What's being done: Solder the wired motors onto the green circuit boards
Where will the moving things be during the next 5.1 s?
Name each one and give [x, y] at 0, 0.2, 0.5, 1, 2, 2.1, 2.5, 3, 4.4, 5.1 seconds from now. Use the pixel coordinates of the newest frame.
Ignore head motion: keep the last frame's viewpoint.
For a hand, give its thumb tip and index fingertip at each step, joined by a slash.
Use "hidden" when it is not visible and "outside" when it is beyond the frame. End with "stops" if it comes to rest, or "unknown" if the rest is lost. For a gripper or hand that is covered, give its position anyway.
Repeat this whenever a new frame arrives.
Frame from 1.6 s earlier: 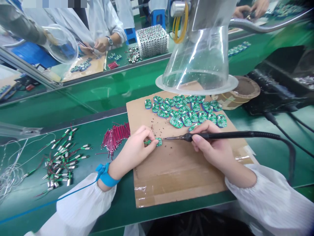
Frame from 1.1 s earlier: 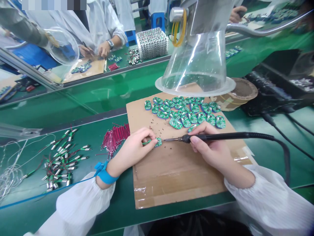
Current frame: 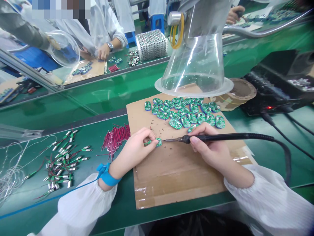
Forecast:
green circuit board with wired motor: [156, 142] [156, 142] [155, 143] [152, 147] [160, 141] stops
left hand: [156, 141]/[154, 144] [155, 141]/[154, 143] [155, 139]/[154, 141] [152, 151]/[151, 153] [158, 145]/[159, 146] [158, 145]/[158, 146] [158, 145]/[158, 145] [159, 144]/[158, 145] [161, 143]/[158, 145] [161, 143]/[158, 145]

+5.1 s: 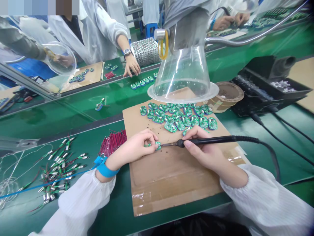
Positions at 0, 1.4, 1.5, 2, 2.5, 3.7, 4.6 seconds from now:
black soldering iron: [202, 141] [204, 138] [205, 138] [203, 136] [201, 139] [178, 153] [173, 154]
green circuit board with wired motor: [156, 146] [155, 147] [155, 147] [147, 165] [37, 108] stops
green circuit board: [170, 127] [170, 127] [170, 127] [170, 127] [170, 127] [164, 144] [156, 148]
left hand: [157, 147]/[154, 149] [157, 147]/[154, 150] [156, 147]/[153, 149] [141, 165]/[146, 164] [107, 138]/[102, 137] [127, 139]/[131, 135] [151, 150]/[150, 154]
right hand: [184, 140]/[186, 142] [187, 135]/[189, 137] [188, 135]/[189, 136] [188, 132]/[188, 132] [186, 135]/[181, 129] [171, 148]/[160, 144] [163, 151]/[154, 141]

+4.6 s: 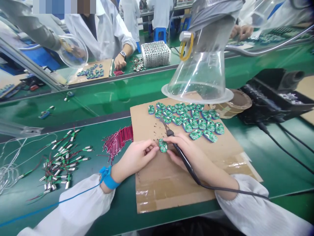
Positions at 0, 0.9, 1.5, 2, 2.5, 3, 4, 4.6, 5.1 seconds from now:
black soldering iron: [181, 153] [197, 147] [207, 146] [206, 148] [204, 149] [203, 148] [203, 148] stops
right hand: [170, 150]/[163, 139] [183, 144]/[183, 134] [191, 144]/[192, 143] [189, 145]/[191, 145] [187, 147]/[188, 148] [186, 146]/[187, 147] [187, 146]/[187, 147] [190, 146]/[191, 145] [190, 145]/[190, 144]

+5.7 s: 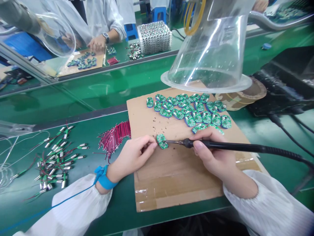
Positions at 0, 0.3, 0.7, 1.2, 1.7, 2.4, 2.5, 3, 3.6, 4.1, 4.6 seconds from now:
black soldering iron: [211, 144] [211, 144] [211, 144] [212, 144] [218, 141] [212, 148] [212, 148] [209, 148] stops
right hand: [192, 143]/[193, 141] [192, 142]/[192, 140] [191, 142]/[192, 141] [196, 140]/[196, 138] [204, 137]/[202, 135] [195, 145]/[195, 145] [193, 146]/[193, 145] [191, 146]/[191, 145] stops

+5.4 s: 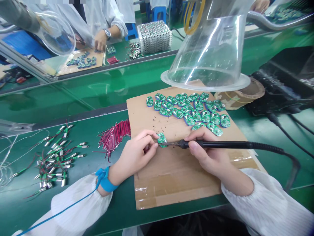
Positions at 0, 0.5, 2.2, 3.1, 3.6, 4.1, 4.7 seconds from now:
black soldering iron: [207, 144] [214, 141] [172, 149] [189, 148] [189, 148] [209, 146] [212, 135]
green circuit board: [161, 140] [162, 140] [157, 146] hidden hidden [159, 145] [159, 144]
small wired motor: hidden hidden [42, 139] [157, 142] [157, 144] [147, 142] [151, 146]
left hand: [155, 145]/[152, 151] [155, 145]/[151, 151] [41, 135]/[44, 133] [166, 145]/[164, 144] [165, 146]/[164, 146] [157, 140]/[154, 142] [159, 144]/[159, 146]
right hand: [188, 143]/[188, 142] [199, 137]/[198, 136] [163, 147]/[156, 143] [171, 145]/[169, 143] [171, 144]/[171, 144] [187, 139]/[182, 135] [196, 134]/[196, 137]

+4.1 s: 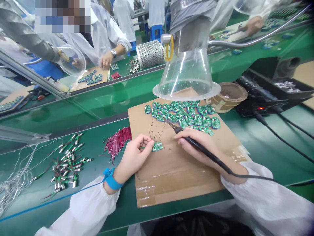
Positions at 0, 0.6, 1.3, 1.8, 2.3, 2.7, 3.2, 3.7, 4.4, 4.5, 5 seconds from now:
black soldering iron: [197, 146] [199, 136] [198, 137] [200, 136] [202, 134] [199, 138] stops
left hand: [154, 143]/[152, 145] [156, 147]/[156, 148] [156, 146]/[156, 148] [156, 146]/[156, 148] [156, 146]/[156, 148] [154, 150]/[154, 151] [154, 150]/[154, 151] [154, 151]/[154, 151] [156, 145]/[156, 149] [157, 146]/[156, 150] [155, 149]/[155, 150]
right hand: [179, 141]/[175, 137] [186, 136]/[187, 138] [185, 138]/[185, 138] [187, 136]/[188, 138] [189, 133]/[190, 136] [185, 140]/[185, 140] [183, 143]/[183, 141] [187, 141]/[187, 140] [187, 139]/[186, 140] [186, 139]/[186, 140] [185, 141]/[184, 141]

